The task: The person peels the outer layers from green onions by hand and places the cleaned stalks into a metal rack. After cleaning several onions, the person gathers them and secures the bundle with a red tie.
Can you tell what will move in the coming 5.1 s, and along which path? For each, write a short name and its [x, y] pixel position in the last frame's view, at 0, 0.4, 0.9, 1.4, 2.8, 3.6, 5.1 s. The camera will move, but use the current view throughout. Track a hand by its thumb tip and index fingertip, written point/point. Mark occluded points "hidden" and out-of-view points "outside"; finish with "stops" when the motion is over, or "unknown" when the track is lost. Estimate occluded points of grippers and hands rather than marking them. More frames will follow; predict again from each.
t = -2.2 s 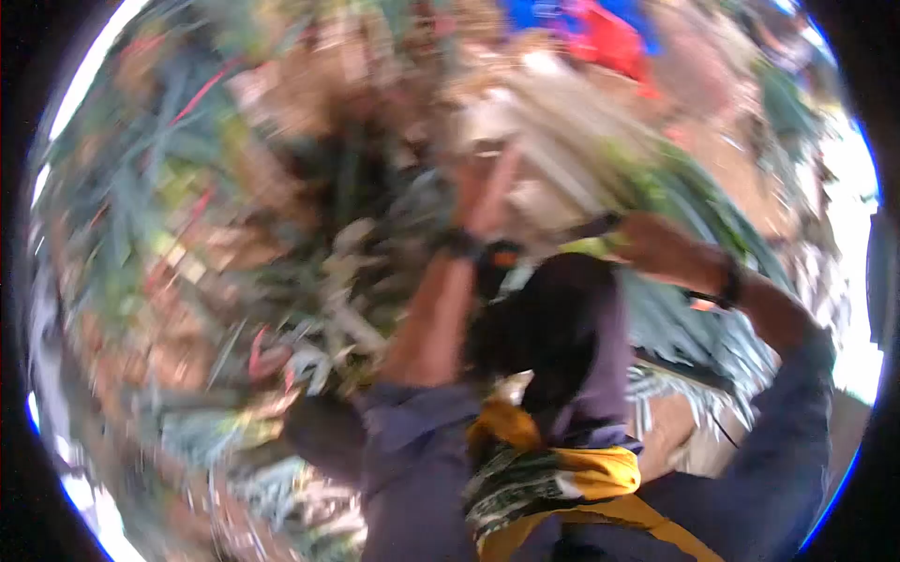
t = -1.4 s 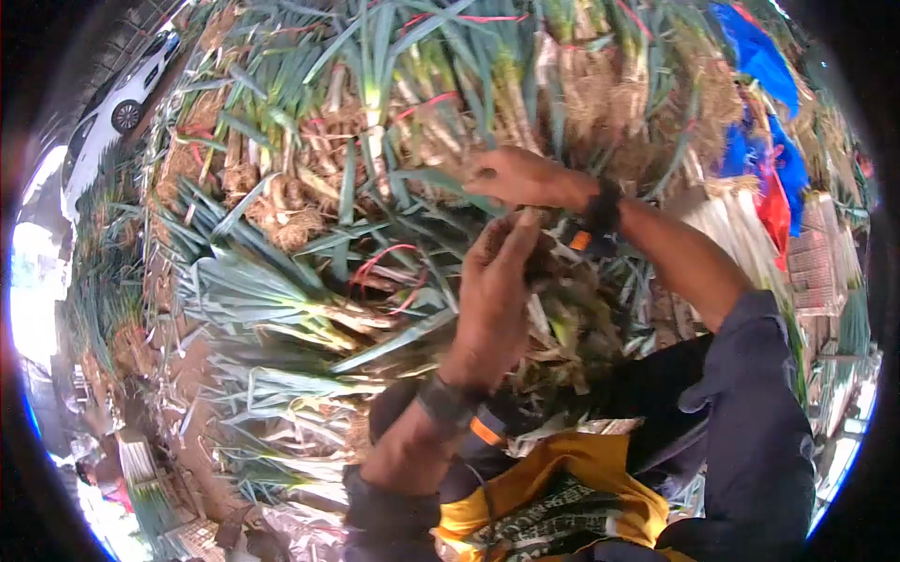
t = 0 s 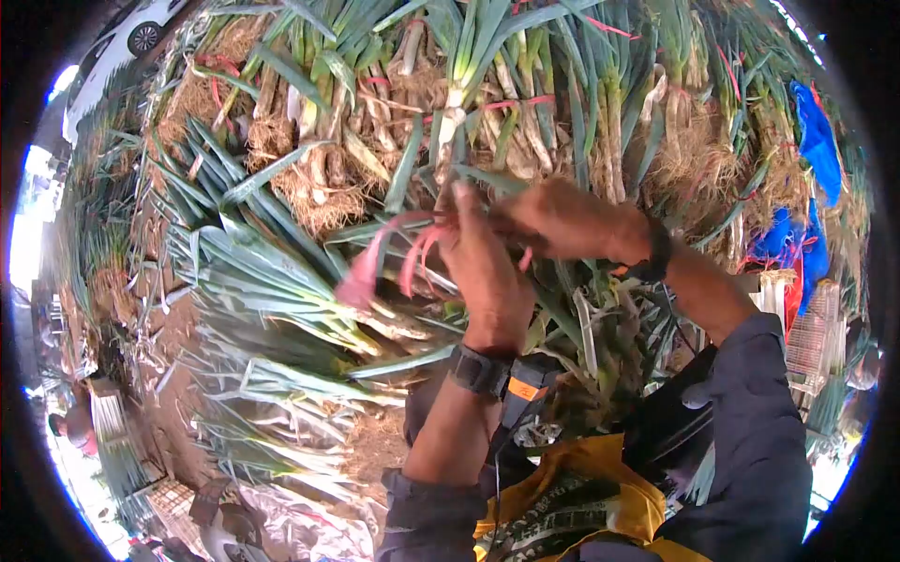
red plastic tie: [404, 239] [403, 255] [418, 231] [465, 198] hidden hidden hidden
large green onion: [457, 93] [457, 93] [454, 103] hidden [633, 389] [576, 333] [440, 409]
left hand: [461, 191]/[474, 180] [452, 206]/[476, 194] [483, 204]/[510, 191] [540, 223]/[549, 196] [497, 465]/[497, 406] [600, 312]/[575, 261] [390, 389]/[389, 320]
right hand: [501, 228]/[501, 217] [451, 150]/[448, 127] [454, 122]/[451, 108] [591, 343]/[590, 317] [631, 422]/[633, 371] [586, 389]/[581, 374] [554, 419]/[567, 404]

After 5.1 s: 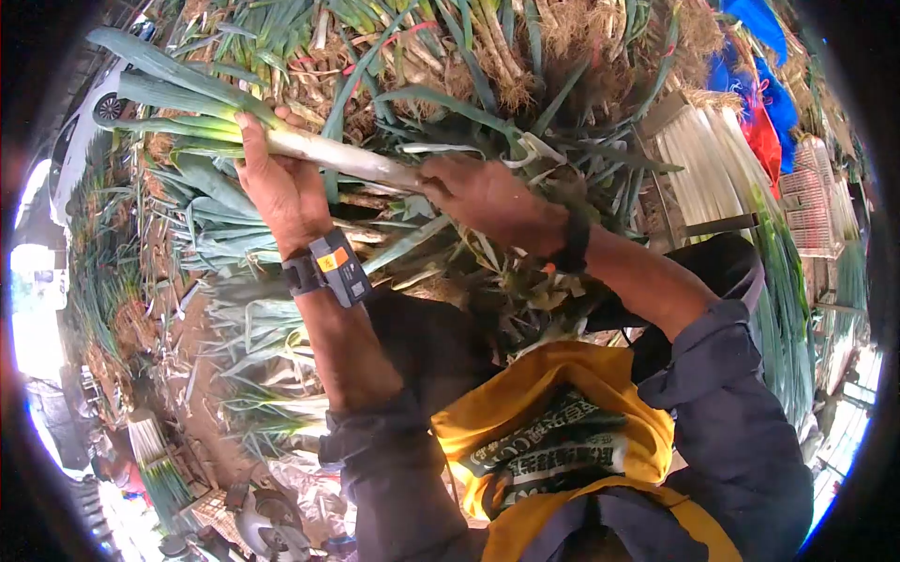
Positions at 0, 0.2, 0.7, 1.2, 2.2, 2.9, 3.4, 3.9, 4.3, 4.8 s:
large green onion: [278, 139] [284, 135] [316, 123] [364, 90] [395, 104] [357, 107] [313, 136] [382, 112] [391, 106] [398, 115]
left hand: [246, 121]/[257, 108] [249, 115]/[262, 102] [279, 100]/[273, 90] [341, 78]/[358, 62] [375, 86]/[384, 74] [335, 80]/[332, 72] [287, 112]/[276, 112] [327, 86]/[362, 67] [346, 86]/[384, 68] [360, 87]/[376, 73]
right hand: [427, 194]/[428, 173] [435, 196]/[434, 177] [536, 221]/[531, 217] [396, 132]/[394, 93] [412, 125]/[421, 101] [496, 128]/[508, 115] [579, 182]/[582, 163] [409, 136]/[401, 99] [390, 121]/[403, 90] [397, 122]/[411, 97]

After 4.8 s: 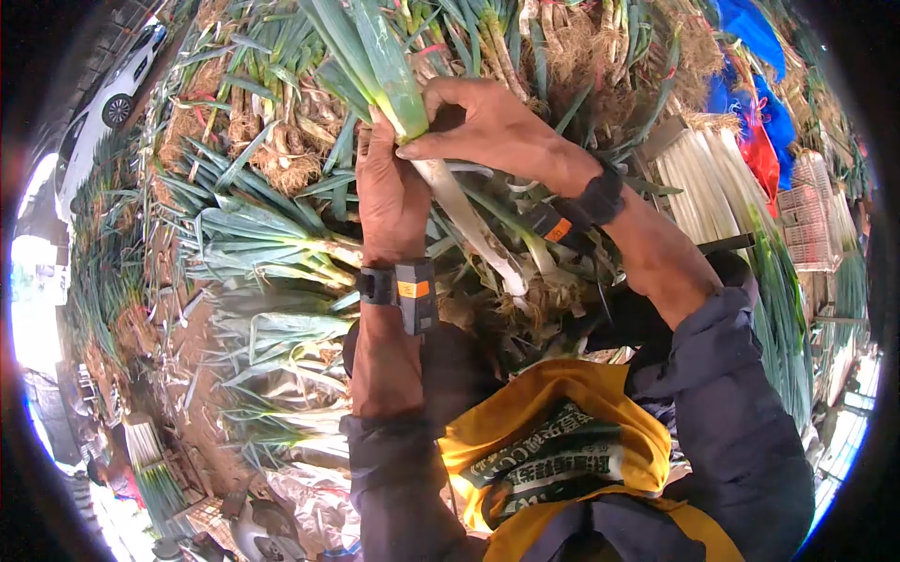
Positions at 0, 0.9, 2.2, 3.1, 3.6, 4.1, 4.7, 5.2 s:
large green onion: [415, 143] [384, 122] [418, 132] [373, 138] [362, 135] [364, 136] [313, 149] [286, 162]
left hand: [380, 115]/[394, 101] [373, 114]/[362, 97] [357, 103]/[393, 84] [318, 113]/[336, 96] [306, 114]/[329, 95] [299, 115]/[332, 89] [244, 149]/[283, 109] [232, 163]/[256, 141]
right hand: [415, 151]/[428, 127] [511, 178]/[511, 154] [437, 159]/[439, 134] [533, 289]/[519, 276] [433, 185]/[436, 180] [444, 181]/[454, 176] [522, 261]/[532, 253] [459, 248]/[462, 223]

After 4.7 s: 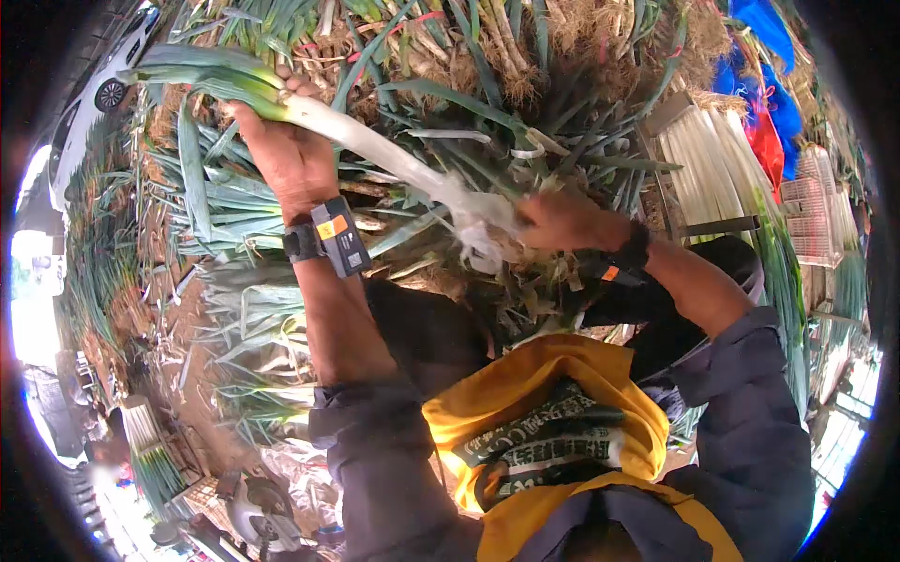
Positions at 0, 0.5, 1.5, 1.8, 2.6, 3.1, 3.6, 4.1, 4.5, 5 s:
large green onion: [295, 110] [268, 124] [234, 169] [244, 141] [231, 127] [209, 139] [234, 133] [254, 143] [239, 90] [230, 104]
left hand: [224, 112]/[266, 71] [213, 128]/[240, 106] [238, 157]/[221, 161] [228, 142]/[247, 123] [209, 140]/[232, 114] [193, 153]/[217, 132] [210, 142]/[241, 120] [274, 124]/[260, 130] [227, 110]/[257, 80] [228, 108]/[243, 96]
right hand: [518, 229]/[528, 221] [450, 213]/[453, 187] [502, 210]/[484, 188] [427, 149]/[417, 125] [465, 162]/[440, 120] [510, 255]/[498, 229] [433, 218]/[425, 215] [583, 288]/[599, 284] [502, 184]/[494, 156] [402, 188]/[401, 165]

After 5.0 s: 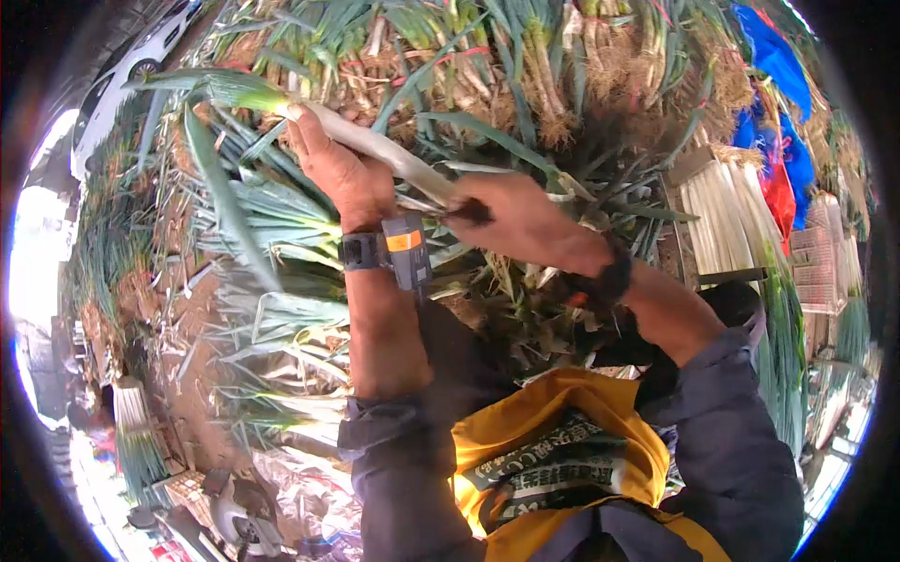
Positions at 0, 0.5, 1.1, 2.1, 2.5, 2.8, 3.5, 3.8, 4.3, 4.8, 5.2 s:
large green onion: [300, 111] [280, 126] [270, 134] [285, 116] [250, 142] [255, 132] [133, 296] [118, 417] [165, 441] [165, 436] [164, 428]
left hand: [296, 114]/[308, 105] [287, 132]/[281, 122] [265, 136]/[281, 118] [275, 133]/[305, 114] [233, 163]/[270, 135] [248, 153]/[274, 129] [124, 288]/[131, 280] [110, 417]/[115, 400] [156, 442]/[157, 431] [156, 434]/[157, 423] [156, 429]/[160, 412]
right hand: [458, 222]/[459, 200] [493, 197]/[491, 182] [467, 222]/[466, 210] [484, 213]/[488, 207] [503, 215]/[512, 208] [446, 199]/[440, 176] outside outside outside outside [555, 16]/outside

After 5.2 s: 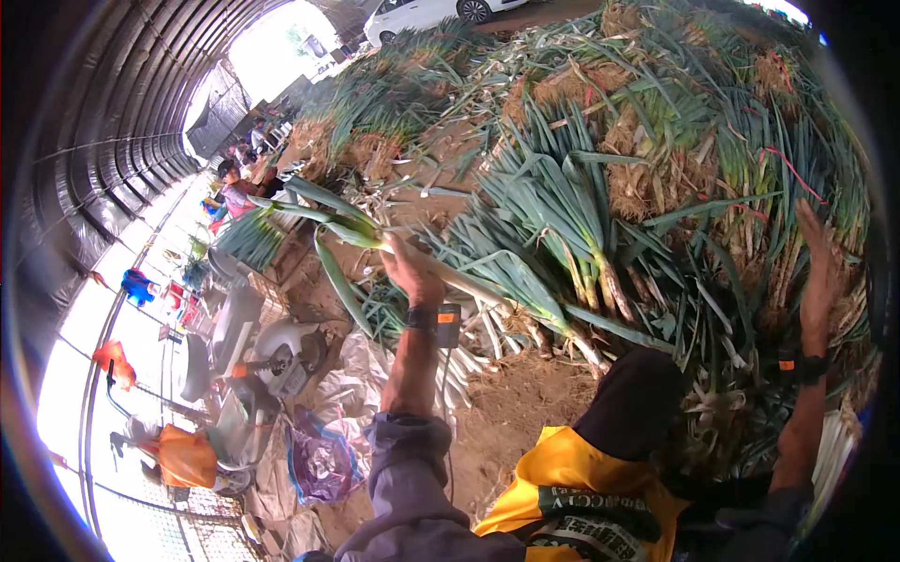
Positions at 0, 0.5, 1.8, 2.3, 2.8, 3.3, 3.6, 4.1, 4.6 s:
large green onion: [390, 243] [393, 236] [389, 245] [386, 258] [391, 259] [395, 256] [464, 231] [611, 195] [598, 194]
left hand: [388, 236]/[394, 232] [391, 230]/[398, 228] [388, 241]/[394, 239] [385, 251]/[389, 247] [387, 249]/[395, 248] [395, 248]/[400, 247] [465, 222]/[471, 223] [614, 182]/[617, 182] [604, 180]/[598, 180]
right hand: [821, 241]/[805, 206] [817, 242]/[799, 211] [808, 241]/[788, 209] [805, 246]/[786, 207] [806, 244]/[789, 212] [773, 262]/[765, 245] [698, 292]/[702, 268] [715, 298]/[717, 283] [703, 304]/[709, 290]

